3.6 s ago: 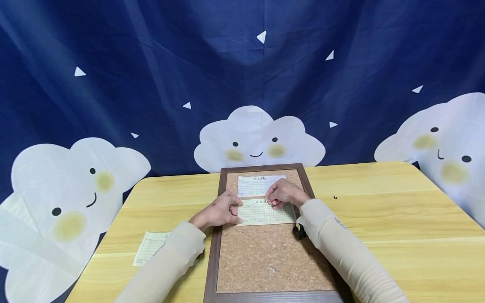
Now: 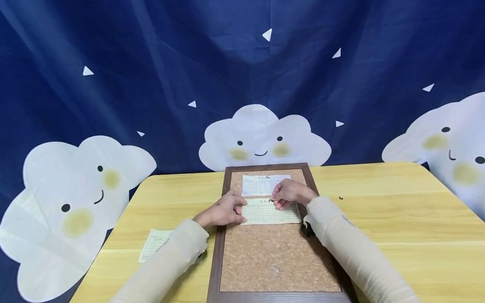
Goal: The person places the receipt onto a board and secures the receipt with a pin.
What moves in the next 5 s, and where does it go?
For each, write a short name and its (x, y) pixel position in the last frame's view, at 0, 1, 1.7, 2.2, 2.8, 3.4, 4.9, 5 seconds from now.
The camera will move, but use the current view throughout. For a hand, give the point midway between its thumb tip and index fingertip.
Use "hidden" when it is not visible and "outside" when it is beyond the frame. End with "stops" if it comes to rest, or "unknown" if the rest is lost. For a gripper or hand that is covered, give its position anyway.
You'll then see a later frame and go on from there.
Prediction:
left hand: (245, 214) (242, 209) (233, 212) (224, 213) (213, 216) (204, 229) (174, 237) (171, 237)
right hand: (271, 200) (278, 202) (285, 208) (289, 210) (293, 214) (302, 218) (316, 225) (317, 226)

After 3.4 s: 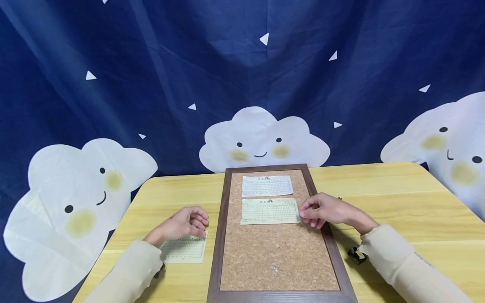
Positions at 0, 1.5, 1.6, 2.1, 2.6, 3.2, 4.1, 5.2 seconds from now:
pale green receipt: (180, 248) (180, 248) (180, 248) (170, 247) (174, 247) (180, 245) (175, 236) (173, 230)
left hand: (204, 229) (175, 237) (172, 237) (162, 238) (155, 240) (157, 237) (152, 223) (156, 212)
right hand: (300, 218) (314, 225) (315, 225) (322, 227) (327, 228) stops

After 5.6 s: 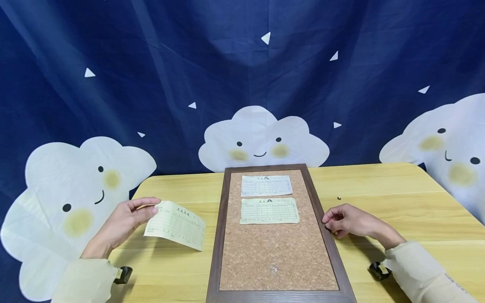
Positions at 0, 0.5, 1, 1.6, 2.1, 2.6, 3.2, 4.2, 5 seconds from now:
pale green receipt: (177, 225) (175, 223) (176, 221) (183, 217) (187, 214) (190, 214) (196, 213) (206, 214) (214, 215)
left hand: (155, 208) (157, 205) (158, 203) (162, 200) (165, 198) (167, 198) (174, 197) (184, 198) (192, 198)
right hand: (326, 228) (320, 224) (309, 222) (295, 222) (285, 221) (275, 222) (268, 226) (252, 226) (247, 223)

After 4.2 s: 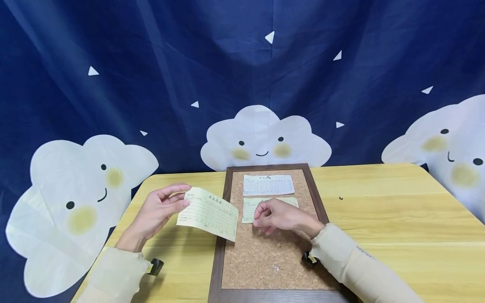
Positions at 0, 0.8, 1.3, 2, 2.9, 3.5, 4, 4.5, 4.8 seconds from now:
pale green receipt: (208, 213) (216, 214) (217, 214) (224, 215) (235, 215) (243, 216) (251, 217) (257, 218) (260, 219)
left hand: (187, 197) (195, 197) (197, 198) (200, 202) (205, 207) (212, 211) (220, 212) (226, 213) (229, 215)
right hand: (254, 225) (249, 223) (245, 224) (253, 221) (265, 219) (274, 218) (283, 219) (289, 219) (293, 220)

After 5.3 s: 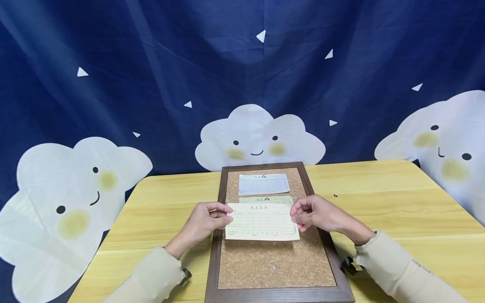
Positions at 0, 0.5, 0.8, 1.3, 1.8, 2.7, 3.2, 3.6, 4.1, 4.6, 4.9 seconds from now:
pale green receipt: (261, 221) (265, 224) (266, 226) (268, 230) (269, 233) (271, 236) (271, 239) stops
left hand: (231, 217) (234, 221) (236, 223) (238, 225) (240, 228) (241, 233) (242, 235) (243, 238) stops

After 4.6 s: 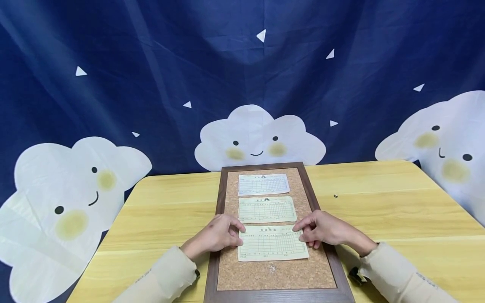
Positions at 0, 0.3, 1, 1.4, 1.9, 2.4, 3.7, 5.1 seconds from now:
right hand: (296, 236) (295, 238) (294, 240) (295, 240) (296, 239) (300, 234) (313, 219) (331, 206)

